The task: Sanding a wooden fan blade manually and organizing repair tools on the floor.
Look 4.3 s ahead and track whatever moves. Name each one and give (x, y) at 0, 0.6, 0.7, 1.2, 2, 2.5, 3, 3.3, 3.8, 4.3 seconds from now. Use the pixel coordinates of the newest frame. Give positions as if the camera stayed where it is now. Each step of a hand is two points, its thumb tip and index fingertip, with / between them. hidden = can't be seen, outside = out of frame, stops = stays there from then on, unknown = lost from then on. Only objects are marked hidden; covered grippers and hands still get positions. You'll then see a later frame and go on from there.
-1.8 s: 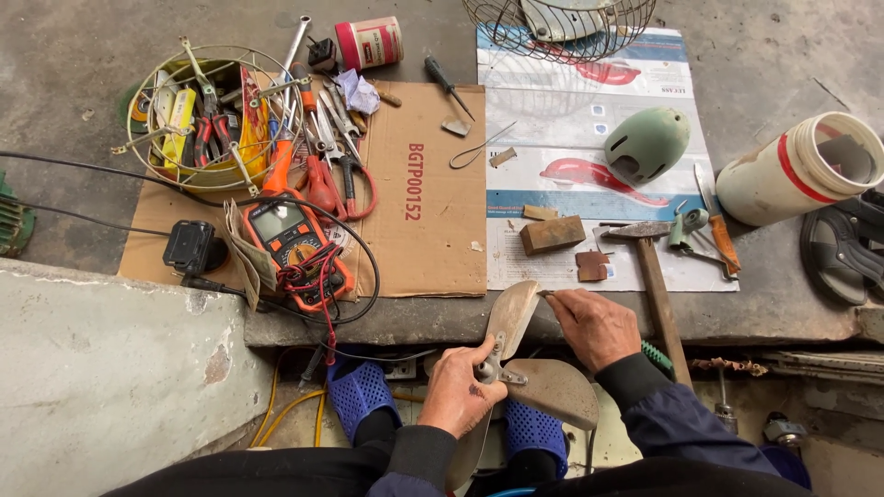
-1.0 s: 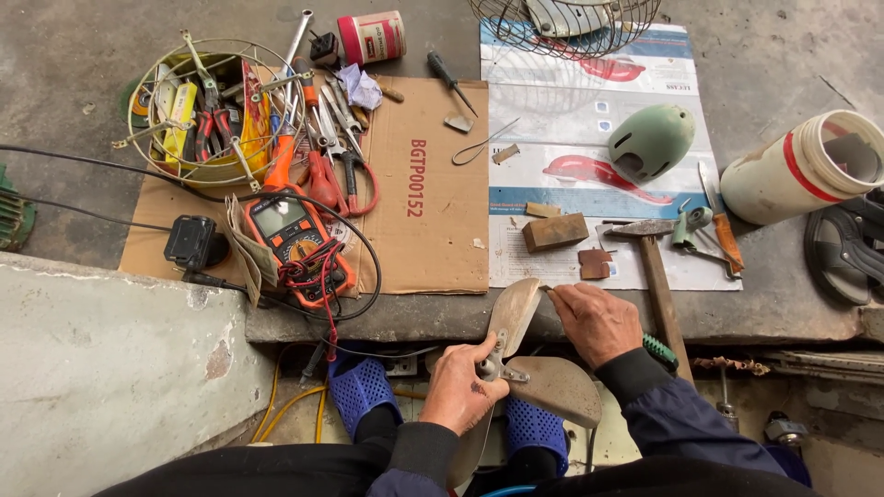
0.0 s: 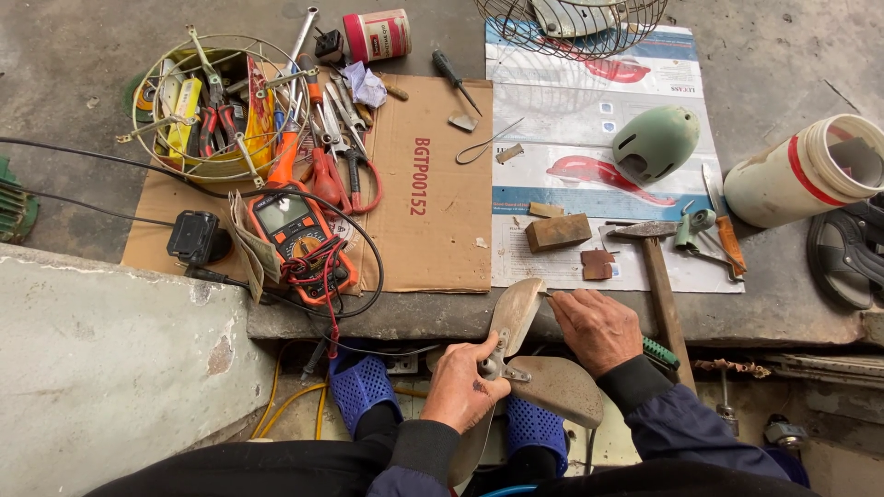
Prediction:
green-handled utility knife: (653, 349) (650, 355) (655, 348) (651, 347) (645, 367) (642, 379) stops
right hand: (559, 301)/(563, 299) (558, 302)/(563, 305) (560, 299)/(566, 303) (557, 299)/(562, 299) (550, 323)/(552, 318) (541, 348)/(542, 334) stops

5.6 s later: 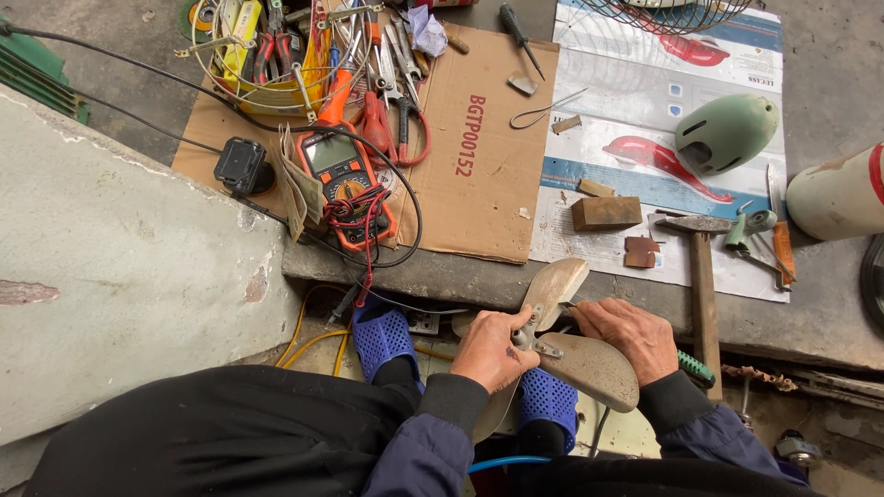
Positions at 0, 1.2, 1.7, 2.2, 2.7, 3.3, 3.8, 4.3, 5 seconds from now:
three-bladed fan propeller: (539, 344) (539, 343) (538, 342) (536, 342) (529, 349) (518, 346) (521, 340) (522, 340) (510, 342)
green-handled utility knife: (687, 363) (689, 371) (688, 368) (673, 376) (730, 237) (743, 276) stops
reddish-brown sandpaper piece: (641, 251) (641, 251) (641, 251) (641, 251) (641, 251) (641, 250) (592, 305) (567, 271) (605, 290)
left hand: (529, 347)/(531, 315) (531, 351)/(528, 311) (531, 352)/(528, 309) (520, 353)/(528, 311) (509, 362)/(520, 316) (504, 360)/(500, 315) (502, 357)/(512, 311) (503, 356)/(512, 307) (515, 351)/(518, 313)
right hand: (579, 313)/(584, 318) (585, 311)/(595, 320) (586, 312)/(592, 315) (574, 364)/(570, 331) (704, 259)/(709, 251) (638, 268)/(636, 252) (625, 312)/(592, 300) (579, 289)/(580, 284) (622, 293)/(621, 300)

